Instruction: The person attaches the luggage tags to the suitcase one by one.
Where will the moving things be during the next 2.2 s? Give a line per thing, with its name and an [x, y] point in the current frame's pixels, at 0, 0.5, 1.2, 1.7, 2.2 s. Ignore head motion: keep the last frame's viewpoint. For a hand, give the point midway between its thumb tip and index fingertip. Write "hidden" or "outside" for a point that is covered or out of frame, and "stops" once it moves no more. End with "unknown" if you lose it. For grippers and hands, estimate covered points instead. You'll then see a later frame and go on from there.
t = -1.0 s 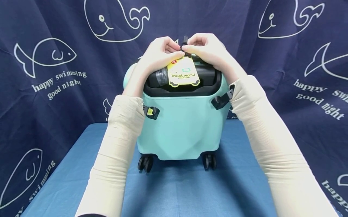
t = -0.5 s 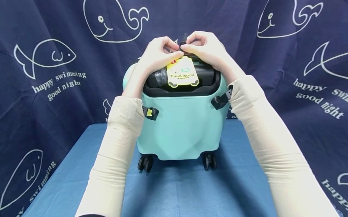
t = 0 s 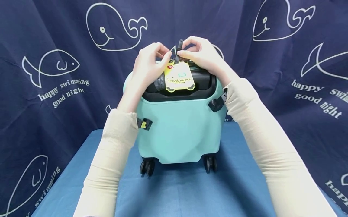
left hand: [173, 54] [177, 83] [172, 82] [173, 82] unknown

